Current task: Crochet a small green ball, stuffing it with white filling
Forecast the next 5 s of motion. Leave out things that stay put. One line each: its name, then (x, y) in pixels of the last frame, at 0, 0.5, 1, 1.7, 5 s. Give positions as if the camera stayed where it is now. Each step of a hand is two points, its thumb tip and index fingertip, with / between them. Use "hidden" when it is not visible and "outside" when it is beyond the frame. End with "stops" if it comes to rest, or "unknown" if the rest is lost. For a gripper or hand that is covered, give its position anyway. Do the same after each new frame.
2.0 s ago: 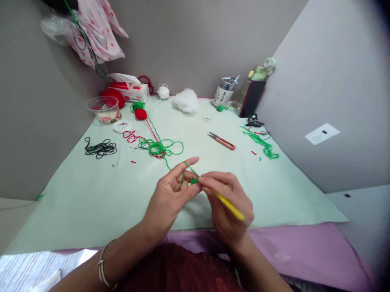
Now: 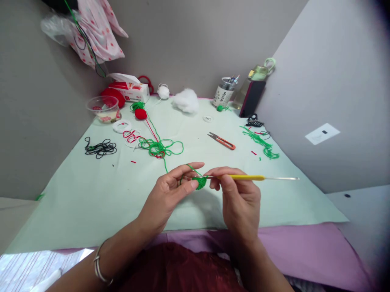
yellow-handled crochet hook: (245, 178) (216, 217) (246, 179) (252, 208) (178, 141)
small green crocheted piece: (200, 182) (194, 184) (199, 184) (193, 183) (166, 158)
left hand: (202, 180)/(204, 165) (203, 181)/(199, 160) (205, 182)/(204, 162) (201, 182)/(198, 162) (170, 151)/(172, 147)
right hand: (219, 173)/(209, 174) (202, 191)/(192, 184) (220, 175)/(209, 175) (219, 193)/(209, 187) (162, 147)/(163, 142)

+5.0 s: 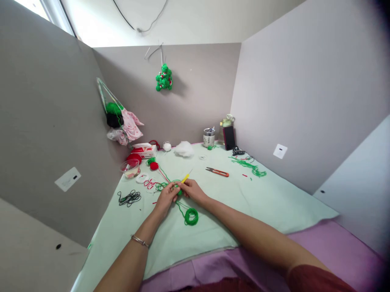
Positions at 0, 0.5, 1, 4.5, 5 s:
yellow-handled crochet hook: (185, 178) (185, 179) (185, 179) (203, 178) (208, 179)
small green crocheted piece: (180, 192) (179, 194) (179, 193) (201, 187) (206, 187)

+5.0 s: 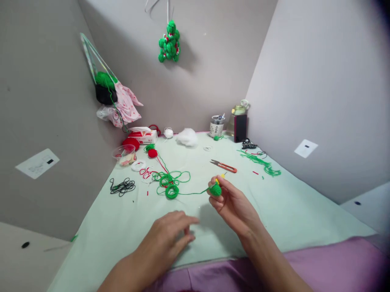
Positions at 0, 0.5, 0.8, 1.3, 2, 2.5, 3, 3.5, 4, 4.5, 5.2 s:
yellow-handled crochet hook: (219, 179) (222, 177) (222, 180) (225, 184) (237, 211) (236, 204) (239, 196) (239, 196) (239, 198) (231, 235) (239, 197)
small green crocheted piece: (215, 190) (219, 188) (218, 191) (213, 201) (205, 209) (201, 206) (201, 211) (202, 210) (203, 209) (201, 209) (204, 208)
left hand: (195, 241)/(202, 233) (246, 284)/(244, 279) (252, 274)/(251, 270) (172, 174)/(186, 183) (205, 206)/(202, 184) (204, 202)/(193, 178) (206, 206)/(198, 181) (207, 207)/(197, 180) (209, 207)/(193, 179) (212, 207)/(198, 182) (205, 205)/(202, 187)
right hand: (217, 175)/(216, 181) (219, 175)/(219, 180) (219, 176)/(218, 182) (218, 182)/(211, 189) (211, 203)/(206, 201) (214, 201)/(206, 203) (221, 195)/(213, 200) (221, 195)/(214, 199) (221, 197)/(214, 200) (210, 211)/(203, 207) (222, 196)/(215, 199)

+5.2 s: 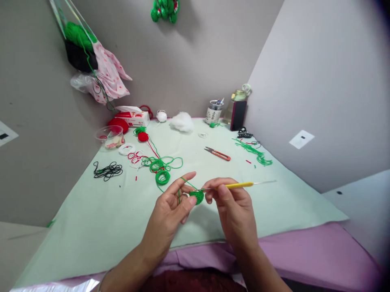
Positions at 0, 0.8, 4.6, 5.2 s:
yellow-handled crochet hook: (238, 186) (255, 204) hidden hidden
right hand: (218, 185)/(210, 187) (219, 195)/(210, 194) (235, 119)/(240, 115) (229, 124)/(233, 120)

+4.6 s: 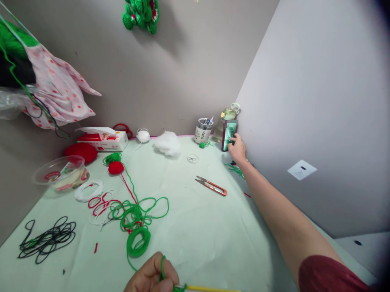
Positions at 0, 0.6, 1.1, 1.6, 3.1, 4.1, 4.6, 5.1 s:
right hand: (226, 140)/(231, 136) (221, 148)/(224, 143) (209, 268)/(195, 236) unknown

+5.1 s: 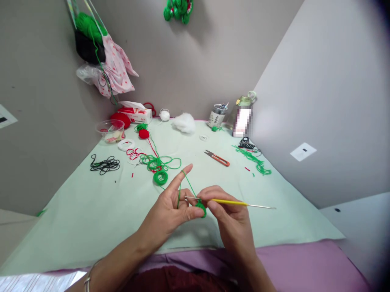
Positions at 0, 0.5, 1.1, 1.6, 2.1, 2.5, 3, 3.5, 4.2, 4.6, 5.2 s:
yellow-handled crochet hook: (230, 203) (236, 188) (236, 227) (245, 206) (250, 202) (238, 191) (227, 233) (238, 204) (236, 190) (243, 205) (238, 207)
small green crocheted piece: (201, 209) (194, 199) (192, 198) (198, 203) (194, 198) (199, 201) (195, 199) (197, 196) (199, 200) (195, 200) (198, 198)
left hand: (207, 213)/(188, 166) (199, 196)/(189, 167) (200, 198)/(188, 169) (202, 200)/(199, 174) (199, 195)/(202, 178) (204, 199)/(202, 180) (203, 199)/(198, 179) (206, 195)/(200, 175) (202, 196)/(202, 181) (200, 198)/(201, 183) (205, 196)/(201, 178)
right hand: (209, 199)/(203, 199) (221, 187)/(210, 192) (208, 208)/(196, 204) (221, 200)/(212, 200) (223, 195)/(214, 194) (221, 188)/(213, 192) (206, 209)/(194, 202) (210, 197)/(201, 195) (221, 189)/(210, 192) (219, 201)/(208, 199) (210, 199)/(201, 197)

